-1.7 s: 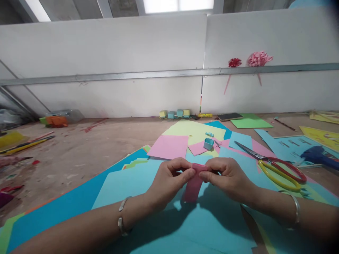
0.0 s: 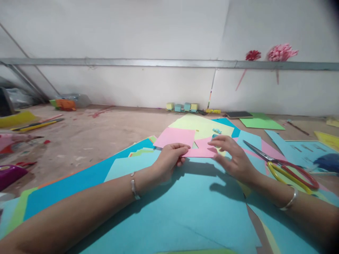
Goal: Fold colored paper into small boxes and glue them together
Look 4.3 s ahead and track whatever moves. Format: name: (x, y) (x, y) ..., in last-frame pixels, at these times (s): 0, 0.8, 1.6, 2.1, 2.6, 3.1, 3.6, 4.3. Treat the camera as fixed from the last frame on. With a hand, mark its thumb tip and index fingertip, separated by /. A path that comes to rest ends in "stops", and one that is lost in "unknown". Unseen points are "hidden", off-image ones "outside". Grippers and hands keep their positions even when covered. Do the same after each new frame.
folded pink paper: (199, 152) (204, 156) (203, 166) (203, 167) (202, 161) (202, 154) (201, 162) (197, 166)
left hand: (191, 150)/(191, 149) (196, 155)/(194, 157) (199, 164)/(202, 166) (198, 168)/(204, 167) (194, 157)/(201, 157) (193, 149)/(196, 143) (198, 151)/(193, 139) (192, 162)/(192, 135)
right hand: (211, 154)/(208, 146) (210, 158)/(208, 155) (209, 163)/(216, 173) (207, 170)/(207, 170) (207, 159)/(206, 168) (208, 155)/(209, 166) (203, 163)/(197, 163) (203, 168)/(205, 175)

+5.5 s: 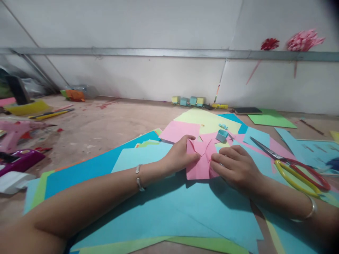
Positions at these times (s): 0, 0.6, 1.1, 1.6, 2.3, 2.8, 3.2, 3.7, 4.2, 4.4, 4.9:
folded pink paper: (203, 159) (197, 170) (197, 170) (197, 170) (196, 165) (198, 165) (198, 164) (198, 169) (201, 172) (201, 172) (200, 158)
left hand: (198, 155)/(195, 139) (189, 168)/(187, 168) (187, 178)/(188, 185) (184, 191)/(191, 184) (186, 171)/(190, 174) (189, 163)/(190, 159) (191, 163)/(194, 154) (188, 171)/(196, 149) (190, 173)/(191, 179) (186, 185)/(192, 182) (188, 156)/(193, 154)
right hand: (216, 162)/(214, 168) (210, 173)/(208, 179) (211, 175)/(207, 178) (209, 178)/(204, 180) (208, 167)/(206, 168) (209, 166)/(207, 169) (208, 166)/(204, 156) (207, 168)/(202, 146) (213, 164)/(210, 171) (217, 170)/(208, 168) (217, 158)/(212, 162)

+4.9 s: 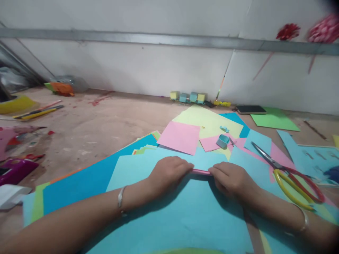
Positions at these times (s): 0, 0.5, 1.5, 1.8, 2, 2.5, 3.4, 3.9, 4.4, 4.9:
folded pink paper: (201, 171) (198, 120) (248, 149) (254, 156) (250, 143) (245, 160) (240, 147) (241, 146) (242, 151) (247, 168)
left hand: (188, 170)/(193, 167) (231, 120)/(219, 120) (259, 148)/(241, 169) (257, 146)/(241, 178) (254, 152)/(236, 163) (250, 173)/(247, 146) (249, 165)/(239, 143) (260, 158)/(245, 151) (250, 151)/(241, 154) (259, 156)/(239, 156)
right hand: (218, 173)/(212, 175) (220, 143)/(215, 147) (281, 144)/(282, 157) unknown

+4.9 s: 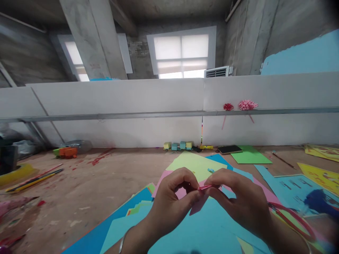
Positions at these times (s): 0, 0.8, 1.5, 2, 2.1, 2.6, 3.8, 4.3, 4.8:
folded pink paper: (200, 199) (199, 199) (205, 205) (202, 205) (200, 207) (216, 203) (197, 178) (198, 181) (195, 184)
left hand: (205, 191)/(198, 193) (199, 181)/(199, 186) (200, 184)/(197, 189) (195, 178)/(195, 184) (194, 176)/(193, 183) (192, 184)/(204, 180) (186, 175)/(190, 177) (185, 178)/(190, 183) (188, 179)/(193, 189)
right hand: (209, 186)/(208, 188) (203, 181)/(202, 185) (201, 182)/(203, 184) (197, 180)/(195, 188) (195, 181)/(196, 192) (192, 181)/(201, 201) (209, 171)/(213, 178) (209, 172)/(212, 172) (199, 180)/(195, 181)

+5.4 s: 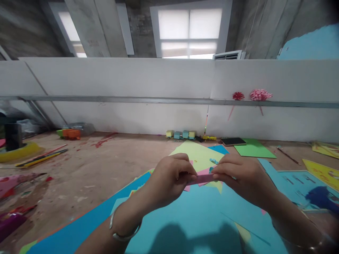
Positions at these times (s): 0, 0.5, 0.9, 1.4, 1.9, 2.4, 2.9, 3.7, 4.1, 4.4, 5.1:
folded pink paper: (202, 179) (200, 172) (198, 178) (195, 175) (199, 175) (182, 171) (191, 162) (196, 167) (190, 162) (195, 168) (194, 171)
left hand: (192, 173)/(195, 183) (192, 167)/(190, 175) (198, 173)/(198, 177) (200, 168)/(197, 172) (204, 167)/(200, 170) (190, 152)/(184, 158) (195, 152)/(192, 153) (185, 147)/(187, 145) (200, 172)/(198, 163) (203, 183)/(204, 172) (195, 171)/(197, 170)
right hand: (214, 171)/(215, 179) (213, 162)/(213, 168) (206, 165)/(206, 172) (208, 163)/(207, 169) (201, 165)/(205, 175) (189, 183)/(190, 192) (196, 175)/(198, 184) (198, 177)/(201, 188) (199, 164)/(198, 159) (203, 166)/(204, 151) (209, 160)/(206, 163)

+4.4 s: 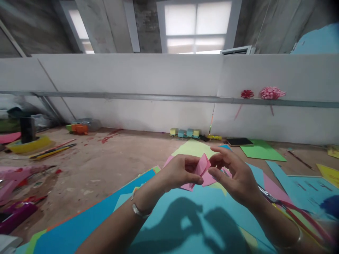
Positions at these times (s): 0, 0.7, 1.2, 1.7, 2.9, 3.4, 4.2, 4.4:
folded pink paper: (201, 169) (200, 172) (199, 172) (202, 175) (200, 185) (201, 189) (197, 191) (207, 181)
left hand: (209, 185)/(210, 174) (200, 172)/(203, 171) (190, 166)/(198, 165) (201, 169)/(202, 167) (204, 164)/(201, 177) (201, 179)/(198, 182) (198, 180)/(198, 184) (192, 173)/(191, 178)
right hand: (209, 168)/(210, 152) (216, 162)/(213, 165) (212, 170)/(210, 167) (206, 168)/(205, 164) (217, 169)/(212, 173) (219, 167)/(210, 171) (212, 171)/(214, 180) (219, 167)/(223, 175)

